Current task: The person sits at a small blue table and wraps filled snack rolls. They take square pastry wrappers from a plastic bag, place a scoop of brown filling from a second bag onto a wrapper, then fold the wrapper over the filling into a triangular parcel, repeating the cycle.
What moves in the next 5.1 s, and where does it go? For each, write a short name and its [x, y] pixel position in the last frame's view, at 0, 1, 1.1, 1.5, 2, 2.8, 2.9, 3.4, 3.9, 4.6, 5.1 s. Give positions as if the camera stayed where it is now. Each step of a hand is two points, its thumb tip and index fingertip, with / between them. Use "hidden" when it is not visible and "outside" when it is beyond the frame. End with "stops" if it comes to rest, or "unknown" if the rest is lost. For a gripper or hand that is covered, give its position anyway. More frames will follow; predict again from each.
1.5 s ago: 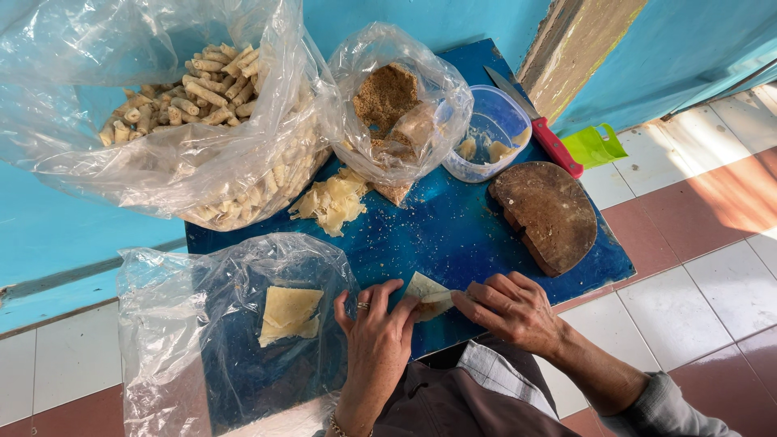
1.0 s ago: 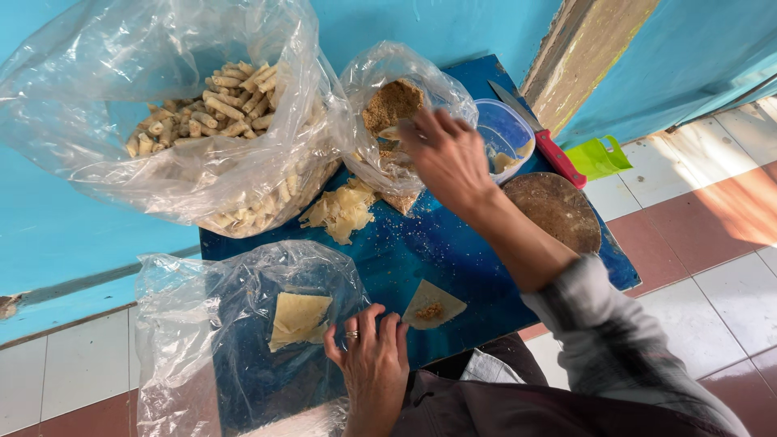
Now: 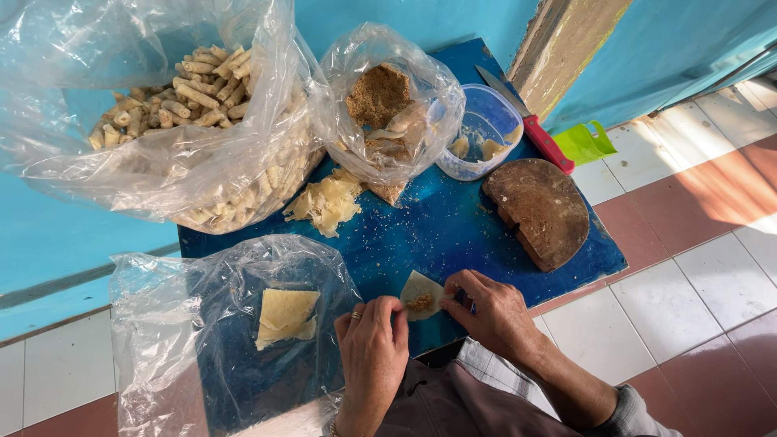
left hand: [404, 313]/[397, 310] [411, 307]/[413, 296] [411, 303]/[413, 294] [410, 295]/[405, 293] [412, 306]/[412, 295] [411, 302]/[412, 292] [408, 301]/[411, 289] [411, 305]/[409, 298] [412, 304]/[413, 294] [406, 304]/[408, 292] [409, 298]/[411, 282]
right hand: [444, 306]/[451, 293] [426, 311]/[420, 297] [424, 304]/[423, 293] [426, 302]/[422, 293] [421, 299]/[423, 291] [424, 298]/[421, 289] [425, 295]/[423, 285] [429, 304]/[427, 295] [427, 304]/[424, 285] [427, 303]/[417, 284] [423, 300]/[420, 279]

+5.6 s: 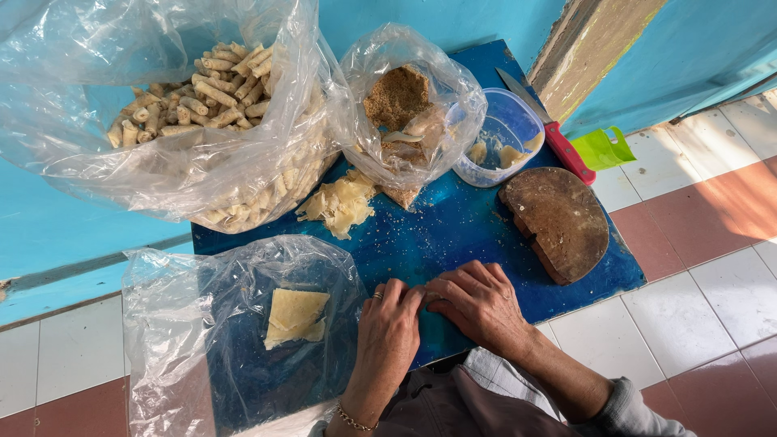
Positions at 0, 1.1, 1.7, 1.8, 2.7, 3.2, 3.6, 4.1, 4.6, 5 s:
pale pastry wrapper: [426, 295] [424, 291] [391, 334] [375, 348] [327, 381] [379, 359] [398, 349] [400, 344] [396, 345] [400, 350]
left hand: [419, 306]/[420, 291] [418, 298]/[418, 280] [389, 338]/[386, 336] [381, 358]/[373, 345] [329, 389]/[319, 381] [374, 367]/[377, 351] [395, 357]/[396, 329] [397, 350]/[392, 318] [403, 354]/[391, 320] [404, 358]/[394, 325]
right hand: [433, 305]/[431, 287] [436, 298]/[431, 284] [415, 345]/[396, 335] [403, 352]/[380, 345] [476, 195]/[480, 159] [488, 191]/[487, 170] [489, 185]/[486, 167] [468, 242]/[453, 230] [433, 355]/[400, 348] [429, 359]/[401, 361]

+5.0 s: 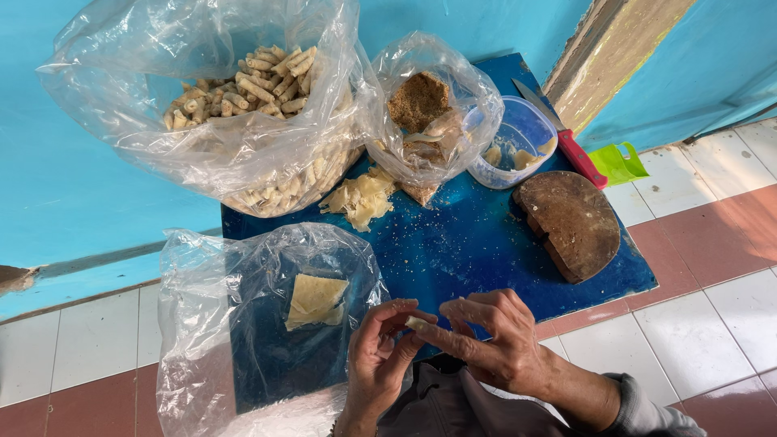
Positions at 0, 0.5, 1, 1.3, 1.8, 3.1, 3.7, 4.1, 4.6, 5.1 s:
pale pastry wrapper: hidden hidden hidden hidden hidden [390, 315] [460, 318] [461, 298] [473, 317] [475, 321]
left hand: [422, 334]/[413, 304] [412, 331]/[404, 305] [410, 332]/[404, 306] [403, 335]/[399, 314] [172, 135]/[166, 89] [368, 313]/[364, 303] [448, 314]/[441, 311] [443, 297]/[442, 287] [455, 316]/[451, 315] [456, 325]/[455, 320]
right hand: [447, 333]/[422, 329] [455, 342]/[431, 329] [453, 346]/[438, 332] [482, 314]/[472, 309] [471, 315]/[459, 303] [390, 305]/[382, 298] [473, 311]/[468, 304] [475, 297]/[470, 288] [483, 306]/[477, 296] [487, 311]/[479, 300]

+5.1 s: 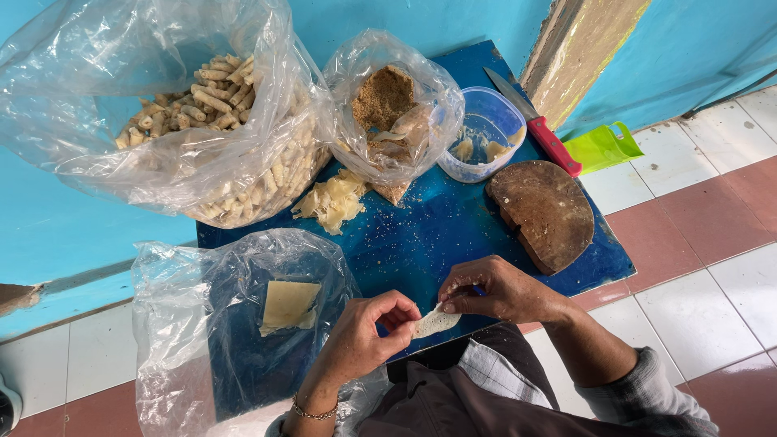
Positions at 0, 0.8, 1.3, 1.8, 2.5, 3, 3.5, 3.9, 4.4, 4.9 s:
pale pastry wrapper: [435, 322] [434, 321] [433, 324] [422, 313] [431, 309] [428, 314] [429, 314] [429, 315] [416, 266] [419, 282]
left hand: [415, 326]/[415, 321] [414, 330]/[414, 322] [407, 326]/[415, 322] [400, 309]/[406, 303] [412, 311]/[404, 304] [406, 321]/[408, 311] [411, 316]/[412, 312] [404, 320]/[413, 313] [401, 288]/[402, 275] [395, 322]/[400, 294]
right hand: [446, 310]/[440, 300] [442, 311]/[437, 302] [443, 313]/[437, 304] [437, 304]/[431, 295] [434, 300]/[429, 292] [439, 302]/[431, 295] [439, 303]/[434, 296] [439, 303]/[434, 296] [448, 273]/[422, 263] [503, 254]/[480, 238]

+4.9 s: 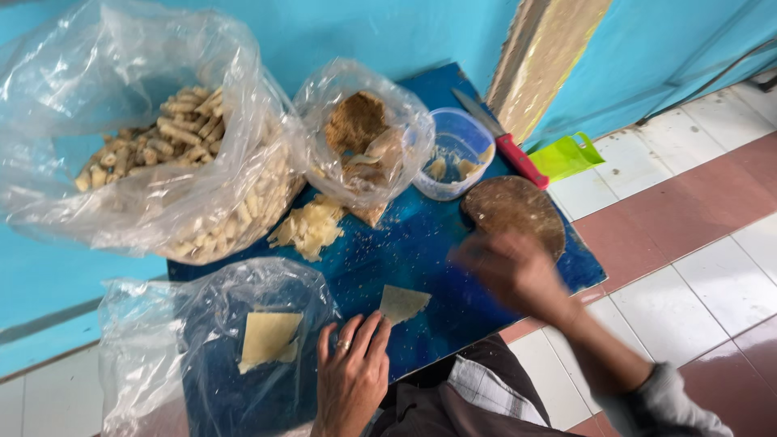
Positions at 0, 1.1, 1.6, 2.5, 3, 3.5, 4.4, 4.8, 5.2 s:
left hand: [381, 348]/[385, 319] [376, 352]/[381, 324] [376, 351]/[380, 324] [373, 352]/[373, 326] [376, 352]/[374, 325] [375, 351]/[373, 325] [374, 356]/[375, 328] [375, 356]/[374, 330] [376, 358]/[378, 336]
right hand: [483, 271]/[460, 257] [458, 202]/[449, 186] [453, 201]/[432, 175] [416, 291]/[382, 281] [414, 291]/[378, 289] [412, 282]/[378, 280] [396, 315]/[369, 310] [431, 305]/[397, 300] [415, 325]/[418, 310]

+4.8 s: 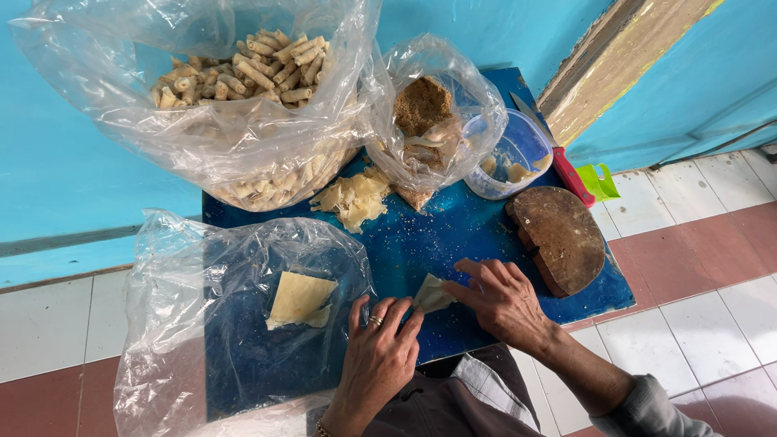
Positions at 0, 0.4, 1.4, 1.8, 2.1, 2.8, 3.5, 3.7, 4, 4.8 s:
small plastic spoon: [427, 141] [427, 141] [422, 131] [421, 128] [438, 126] [422, 126] [458, 170] [458, 243] [458, 288] [458, 291]
left hand: [413, 336]/[419, 310] [414, 338]/[420, 317] [413, 342]/[417, 321] [413, 342]/[419, 315] [416, 341]/[420, 317] [416, 340]/[420, 319] [418, 338]/[422, 317] [416, 334]/[420, 313] [416, 332]/[420, 313] [434, 326]/[446, 301]
right hand: [475, 296]/[444, 285] [457, 313]/[463, 299] [432, 124]/[429, 123] [437, 119]/[430, 119] [454, 122]/[450, 118] [437, 117]/[429, 117] [495, 173]/[483, 169] [501, 243]/[488, 240] [499, 289]/[487, 279] [511, 304]/[494, 293]

